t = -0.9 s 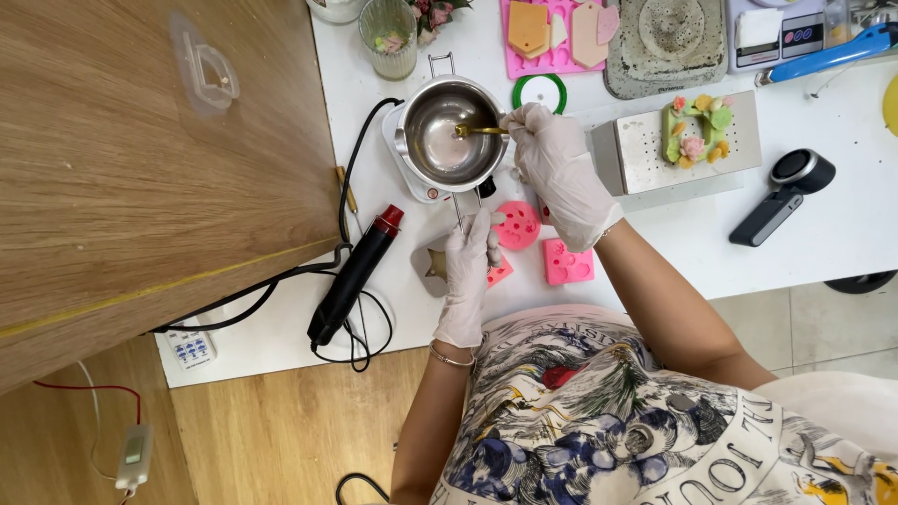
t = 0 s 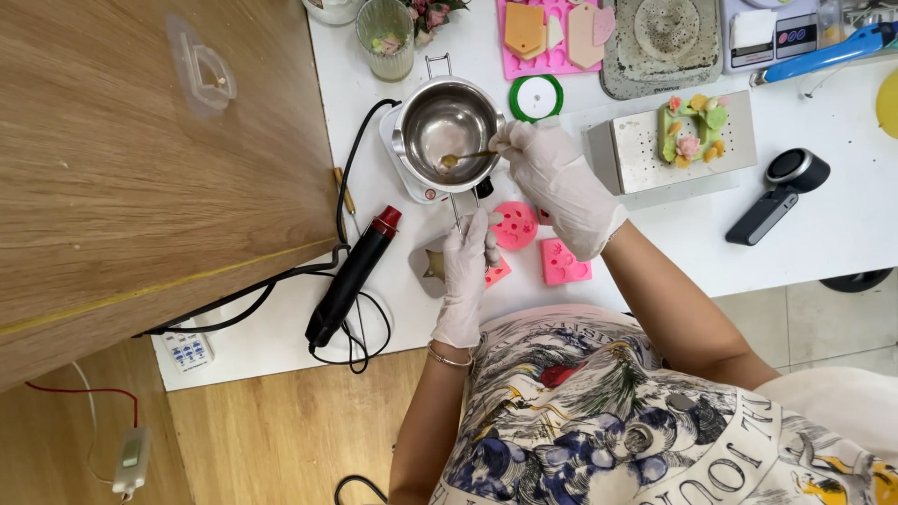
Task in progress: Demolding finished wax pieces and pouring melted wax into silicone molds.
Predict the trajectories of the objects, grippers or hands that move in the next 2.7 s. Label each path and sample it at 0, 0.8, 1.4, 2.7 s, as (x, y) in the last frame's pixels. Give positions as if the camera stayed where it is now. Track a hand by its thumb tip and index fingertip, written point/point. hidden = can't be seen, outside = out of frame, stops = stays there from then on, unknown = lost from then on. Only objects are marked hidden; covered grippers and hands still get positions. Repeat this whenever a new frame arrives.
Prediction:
small gold spoon: (467, 156) (465, 157) (466, 152) (471, 133)
right hand: (504, 145)/(497, 144) (507, 148)/(496, 147) (502, 143)/(496, 137) (516, 133)/(499, 125)

